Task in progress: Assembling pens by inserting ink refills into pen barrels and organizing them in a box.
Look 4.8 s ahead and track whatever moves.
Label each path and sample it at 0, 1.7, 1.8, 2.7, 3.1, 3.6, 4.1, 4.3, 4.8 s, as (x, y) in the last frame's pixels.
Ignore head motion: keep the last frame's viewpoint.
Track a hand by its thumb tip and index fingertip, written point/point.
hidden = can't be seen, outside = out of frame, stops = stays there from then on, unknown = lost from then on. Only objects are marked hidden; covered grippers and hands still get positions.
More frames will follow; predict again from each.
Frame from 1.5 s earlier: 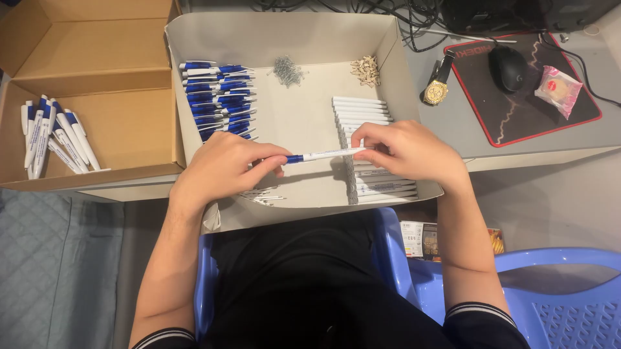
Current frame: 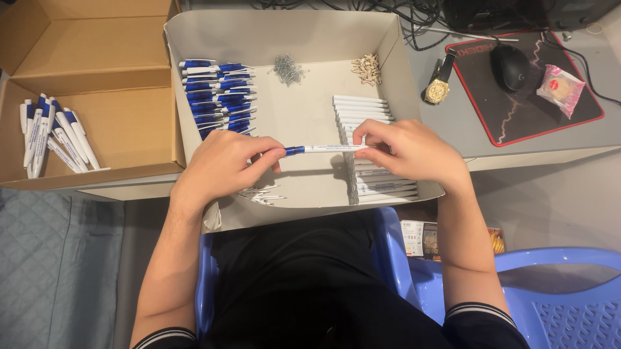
blue pen top with white clip: (293, 150) hidden (366, 35) hidden hidden (381, 46) (342, 47) (322, 47) (263, 49)

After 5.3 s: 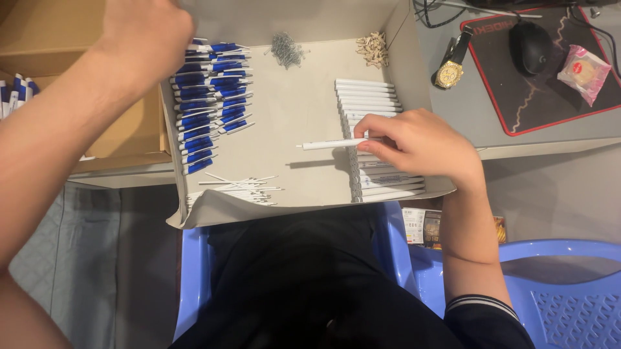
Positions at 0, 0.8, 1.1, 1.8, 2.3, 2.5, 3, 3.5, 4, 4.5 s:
white pen barrel: (336, 143) (337, 144) (337, 143) (338, 144) (340, 145) (344, 146) (352, 146) (358, 147) stops
blue pen top with white clip: (197, 47) hidden hidden (185, 37) stops
left hand: (156, 42)/(167, 52) (170, 44)/(174, 57) (213, 78)/(226, 80) (291, 151)/(298, 150) (291, 151)/(302, 150) (291, 153)/(303, 152) (295, 155)/(310, 154) (298, 157)/(316, 157) (292, 156)/(312, 153) (270, 153)/(285, 147)

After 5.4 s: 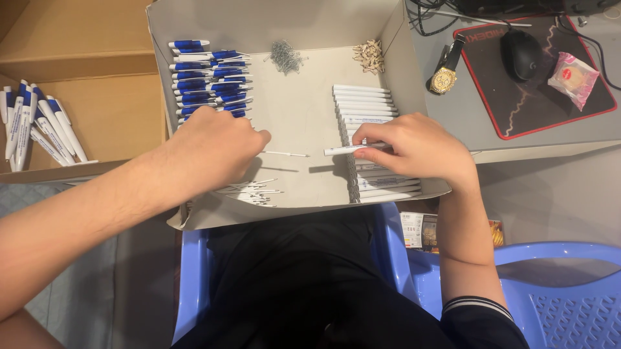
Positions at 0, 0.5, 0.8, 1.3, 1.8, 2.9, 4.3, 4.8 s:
white pen barrel: (355, 149) (362, 131) (364, 116) (367, 133) (369, 141) hidden hidden hidden
thin white ink refill: (281, 153) (275, 157) (273, 158) (271, 157) (270, 158) (299, 136) (256, 171) (253, 181)
small metal spring: (300, 155) (292, 160) (291, 163) (289, 162) (289, 161) (322, 132) hidden hidden
left hand: (239, 150)/(250, 144) (233, 150)/(238, 148) (231, 149)/(234, 147) (233, 149)/(237, 146) (233, 150)/(236, 147) (259, 141)/(254, 140) (210, 159)/(206, 167) (191, 171)/(205, 173)
right hand: (361, 152)/(366, 151) (370, 135)/(358, 134) (368, 117)/(366, 118) (370, 134)/(372, 131) (376, 141)/(377, 140) (330, 134)/(333, 127) (295, 23)/(294, 23) (296, 26)/(307, 26)

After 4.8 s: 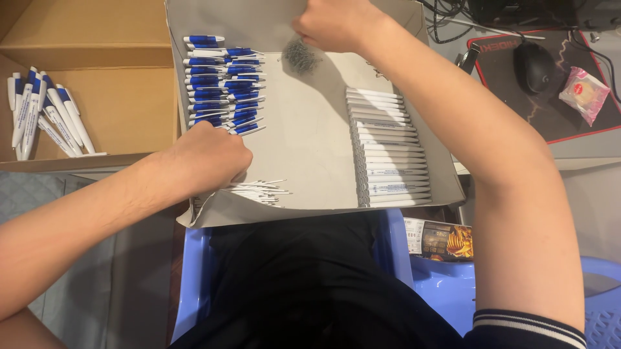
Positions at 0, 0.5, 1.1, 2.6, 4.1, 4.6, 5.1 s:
white pen with blue top: hidden hidden hidden (86, 85) (336, 143) (336, 141) (337, 135)
left hand: (200, 169)/(214, 172) (231, 146)/(218, 160) (88, 89)/(65, 98) (91, 88)/(85, 95) (297, 156)/(308, 145) (293, 153)/(305, 135) (293, 144)/(308, 133)
right hand: (311, 28)/(322, 28) (331, 55)/(356, 61) (389, 168)/(399, 170) (376, 169)/(377, 175) (388, 135)/(382, 153) (383, 130)/(395, 158) (380, 126)/(395, 150)

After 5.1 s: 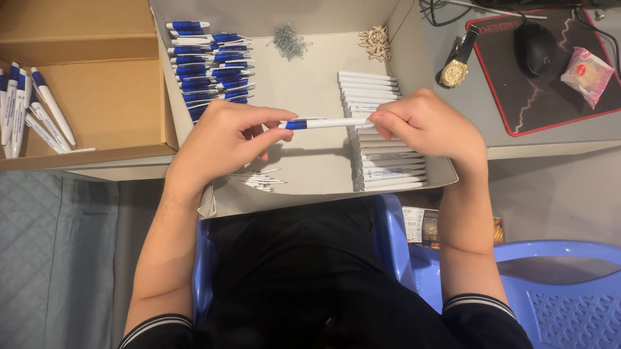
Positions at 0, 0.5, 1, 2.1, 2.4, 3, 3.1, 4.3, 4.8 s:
left hand: (281, 134)/(296, 122) (284, 133)/(301, 121) (284, 129)/(301, 128) (281, 129)/(298, 124) (282, 129)/(299, 125) (282, 130)/(294, 136) (282, 130)/(294, 138) (281, 123)/(293, 134) (286, 129)/(296, 111)
right hand: (372, 113)/(388, 138) (374, 113)/(395, 135) (376, 109)/(402, 133) (376, 106)/(387, 132) (376, 109)/(384, 132) (375, 116)/(378, 131) (374, 117)/(376, 131) (374, 117)/(367, 114) (372, 99)/(380, 124)

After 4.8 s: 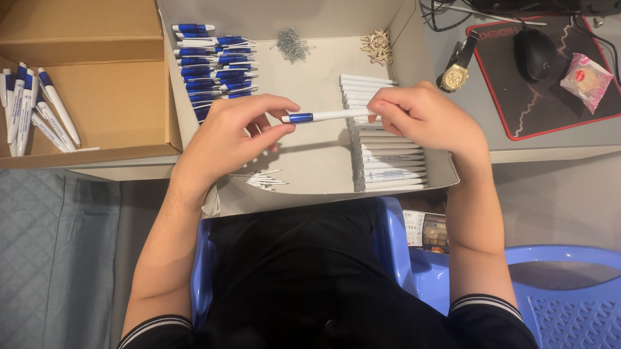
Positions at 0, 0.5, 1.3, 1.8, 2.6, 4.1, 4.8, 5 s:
white pen with blue top: (329, 115) (328, 115) (331, 136) (332, 131) (329, 119) (331, 121) stops
left hand: (289, 130)/(299, 112) (286, 122)/(296, 116) (288, 149)/(300, 149) (286, 137)/(298, 147) (286, 130)/(299, 122) (287, 124)/(298, 139) (289, 136)/(299, 128) (289, 134)/(299, 130)
right hand: (374, 102)/(382, 126) (373, 104)/(379, 124) (375, 123)/(377, 130) (371, 130)/(374, 123) (374, 110)/(375, 126) (371, 119)/(371, 114) (372, 114)/(372, 125) (370, 120)/(370, 123)

